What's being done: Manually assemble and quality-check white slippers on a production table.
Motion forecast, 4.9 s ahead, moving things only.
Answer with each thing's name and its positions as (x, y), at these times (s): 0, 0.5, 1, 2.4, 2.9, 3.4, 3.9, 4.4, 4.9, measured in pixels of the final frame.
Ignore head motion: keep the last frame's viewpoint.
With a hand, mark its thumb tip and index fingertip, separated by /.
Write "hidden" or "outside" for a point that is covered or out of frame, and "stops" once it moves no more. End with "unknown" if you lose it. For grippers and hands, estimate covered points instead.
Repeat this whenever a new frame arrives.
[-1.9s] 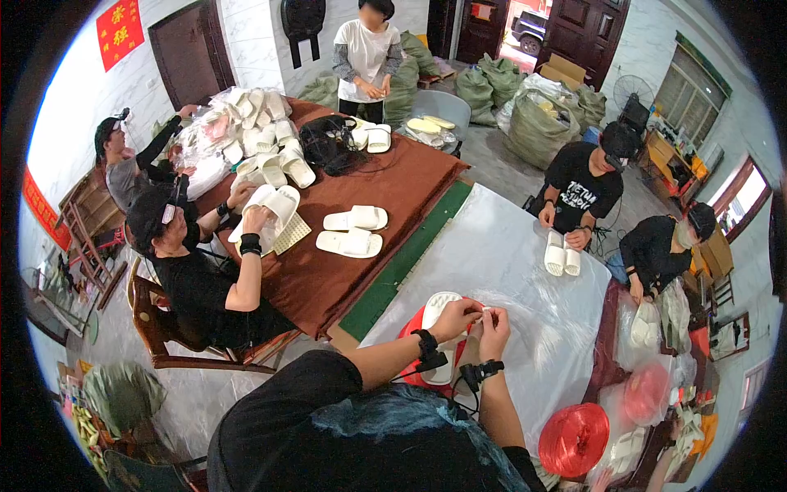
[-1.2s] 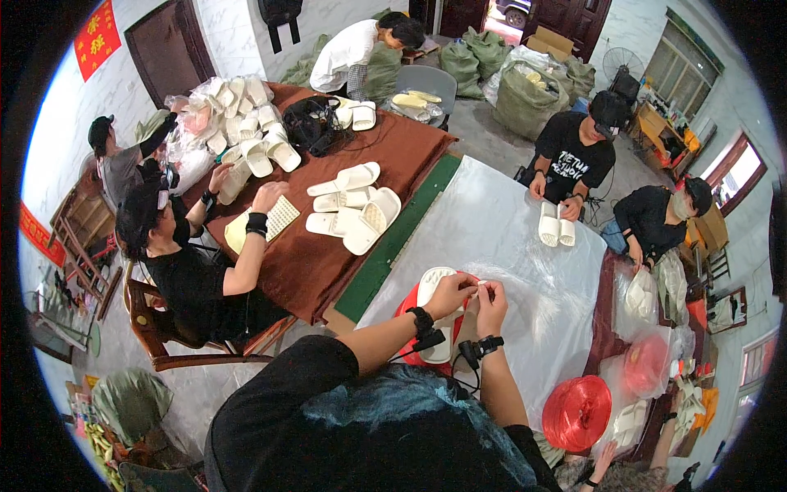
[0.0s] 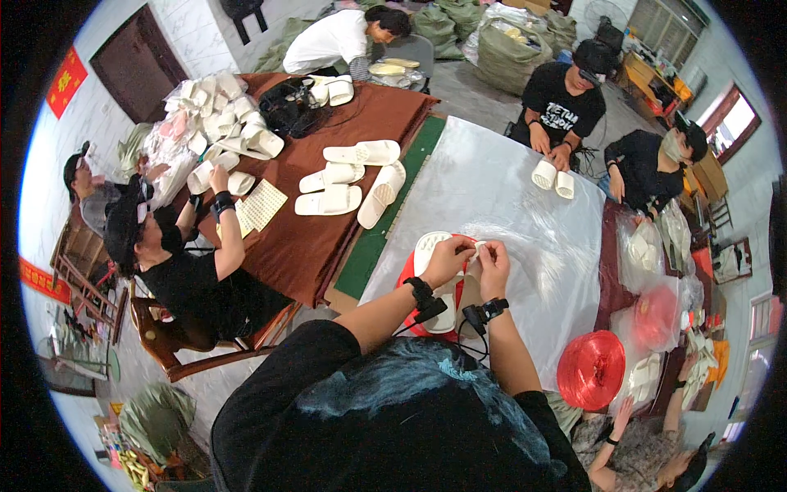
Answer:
bunch of white slippers: (354, 193) (354, 193) (354, 193) (373, 190) (471, 158) (505, 186) stops
thin clear plastic tie: (477, 246) (472, 246) (474, 246) (487, 265) (470, 254) (479, 254) (483, 248) (480, 244) (475, 241)
left hand: (473, 252)/(474, 246) (468, 251)/(469, 249) (470, 251)/(470, 248) (376, 186)/(373, 181) (500, 181)/(495, 171) (501, 200)/(508, 193) (471, 258)/(474, 250) (475, 254)/(475, 248) (470, 249)/(471, 243)
right hand: (483, 247)/(483, 248) (476, 247)/(477, 248) (476, 250)/(476, 250) (483, 266)/(484, 268) (477, 260)/(478, 262) (476, 256)/(477, 258) (488, 248)/(487, 250) (486, 246)/(485, 247) (481, 246)/(480, 248)

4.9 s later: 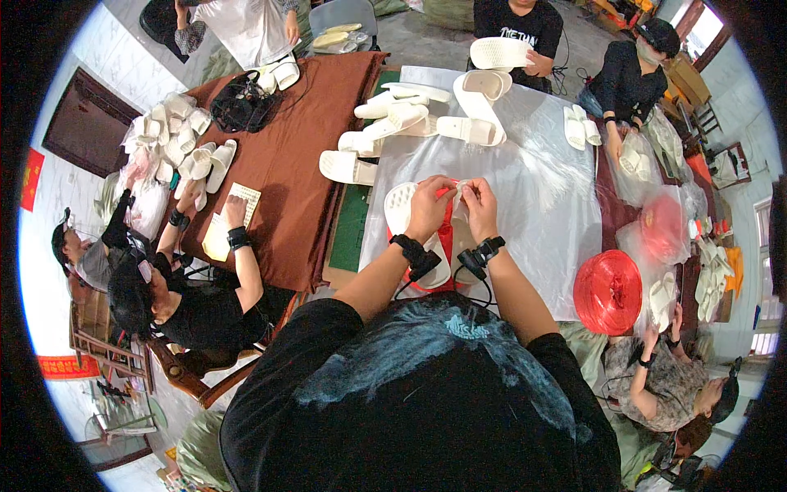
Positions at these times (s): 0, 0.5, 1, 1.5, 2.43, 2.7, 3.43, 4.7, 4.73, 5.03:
white slipper: (406, 219) (406, 219) (406, 219) (406, 219) (420, 232) (416, 233) (574, 227) (619, 223) stops
white slipper: (462, 231) (462, 231) (462, 231) (462, 231) (476, 217) (472, 216) (594, 244) (635, 210) stops
thin clear plastic tie: (457, 184) (459, 186) (457, 185) (454, 185) hidden hidden (381, 165) (453, 215) stops
left hand: (454, 193)/(453, 187) (455, 192)/(454, 188) (452, 192)/(452, 187) (446, 186)/(446, 187) (254, 135)/(257, 132) (260, 164)/(263, 162) (374, 164)/(376, 167) (453, 217)/(452, 213) stops
right hand: (465, 188)/(465, 190) (464, 188)/(464, 190) (464, 190)/(463, 191) (461, 190)/(462, 192) (449, 262)/(439, 236) (432, 252)/(428, 227) (580, 244)/(590, 241) (531, 174)/(537, 162) (531, 173)/(535, 163) (526, 174)/(522, 164)

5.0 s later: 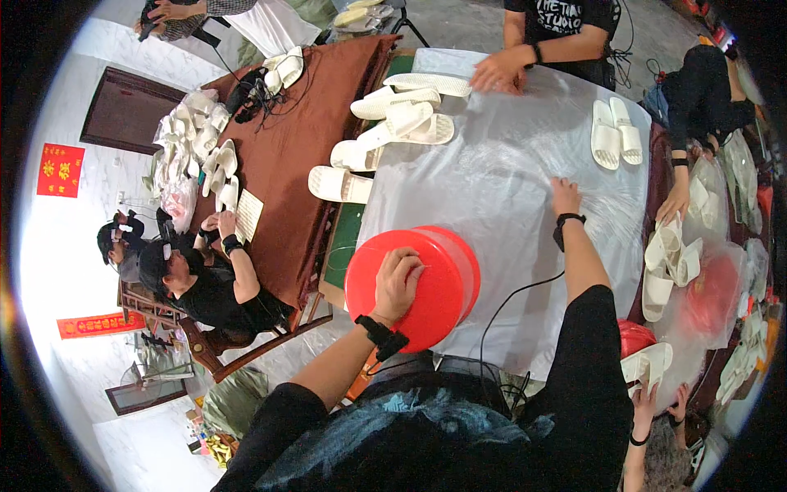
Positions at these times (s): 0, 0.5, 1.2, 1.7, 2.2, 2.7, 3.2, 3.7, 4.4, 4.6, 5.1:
white slipper: (341, 186) (341, 186) (341, 186) (341, 186) (341, 186) (341, 186) (350, 184) (322, 153) (200, 186) (196, 279) (351, 310)
white slipper: (355, 156) (355, 156) (355, 156) (355, 156) (355, 156) (355, 156) (355, 156) (349, 147) (264, 165) (287, 317) (370, 305)
thin clear plastic tie: hidden hidden (533, 220) (504, 216) (420, 280) (454, 285) hidden hidden (543, 353) (531, 339) (463, 333)
left hand: (421, 268)/(418, 264) (421, 265)/(417, 261) (421, 261)/(416, 257) (428, 259)/(422, 256) (419, 277)/(426, 282) (375, 263)/(396, 246) (354, 183)/(341, 157) (324, 137)/(307, 120) (160, 186)/(152, 151) (160, 278)/(158, 211) (341, 301)/(365, 281)
right hand: (558, 195)/(555, 180) (541, 197)/(552, 178) (538, 233)/(540, 216) (515, 224)/(514, 210) (420, 289)/(417, 278) (481, 293)/(479, 295) (558, 436)/(560, 429) (536, 451)/(534, 447) (544, 359)/(544, 351) (532, 343)/(531, 339) (463, 335)/(464, 332)

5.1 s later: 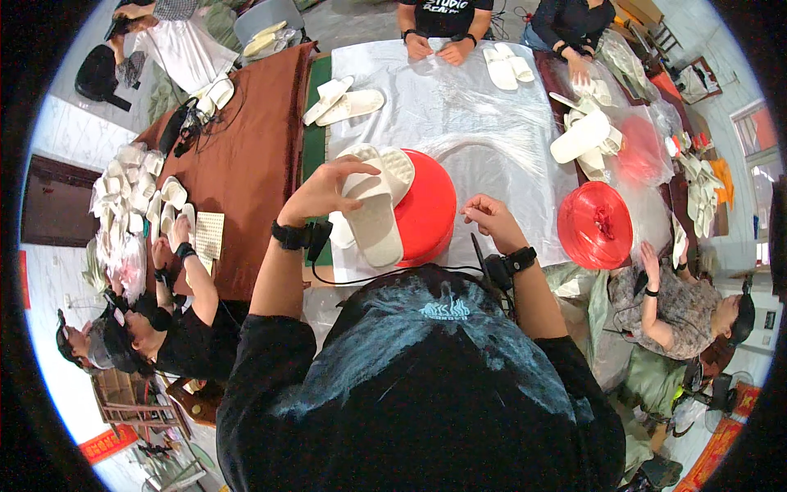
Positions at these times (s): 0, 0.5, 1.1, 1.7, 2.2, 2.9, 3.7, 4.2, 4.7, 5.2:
white slipper: (370, 207) (348, 226) (353, 219) (390, 213) (382, 206) (382, 206) (382, 206) (389, 208) (387, 204) (381, 220)
white slipper: (393, 175) (377, 180) (417, 205) (425, 192) stops
thin clear plastic tie: (466, 212) (407, 191) (428, 166) (486, 181) (430, 197) (418, 221) (379, 193) (389, 190) (389, 193) (423, 199)
left hand: (356, 206)/(376, 173) (345, 217)/(364, 181) (353, 209)/(368, 176) (386, 209)/(399, 178) (428, 201)/(427, 191) (403, 214)/(406, 209) (347, 171)/(346, 168) (377, 169)/(368, 168) (388, 171)/(374, 162) (382, 143)/(383, 146)
right hand: (468, 211)/(466, 212) (409, 198)/(409, 194) (429, 166)/(430, 168) (489, 177)/(488, 172) (433, 207)/(433, 201) (433, 237)/(435, 243) (411, 218)/(412, 226) (401, 204)/(399, 210) (392, 202)/(392, 206) (461, 217)/(450, 212)

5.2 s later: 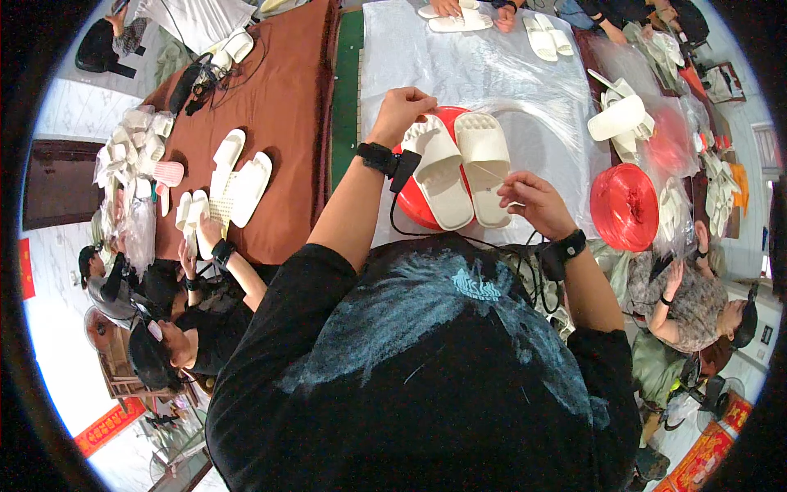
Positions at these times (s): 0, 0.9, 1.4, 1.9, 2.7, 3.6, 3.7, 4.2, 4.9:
thin clear plastic tie: (477, 164) (488, 164) (483, 145) (481, 146) (477, 113) (456, 118) (459, 118) stops
left hand: (435, 100)/(434, 104) (473, 116)/(473, 115) (475, 117)/(475, 116) (481, 121)/(481, 121) (469, 115)/(467, 113) (450, 117)/(449, 113) (451, 118)/(449, 116) (460, 124)/(458, 120) (458, 122)/(459, 118)
right hand: (517, 186)/(505, 180) (500, 186)/(499, 203) (487, 164)/(485, 177) (479, 164)/(475, 165) (491, 123)/(485, 118) (468, 119)/(467, 117) stops

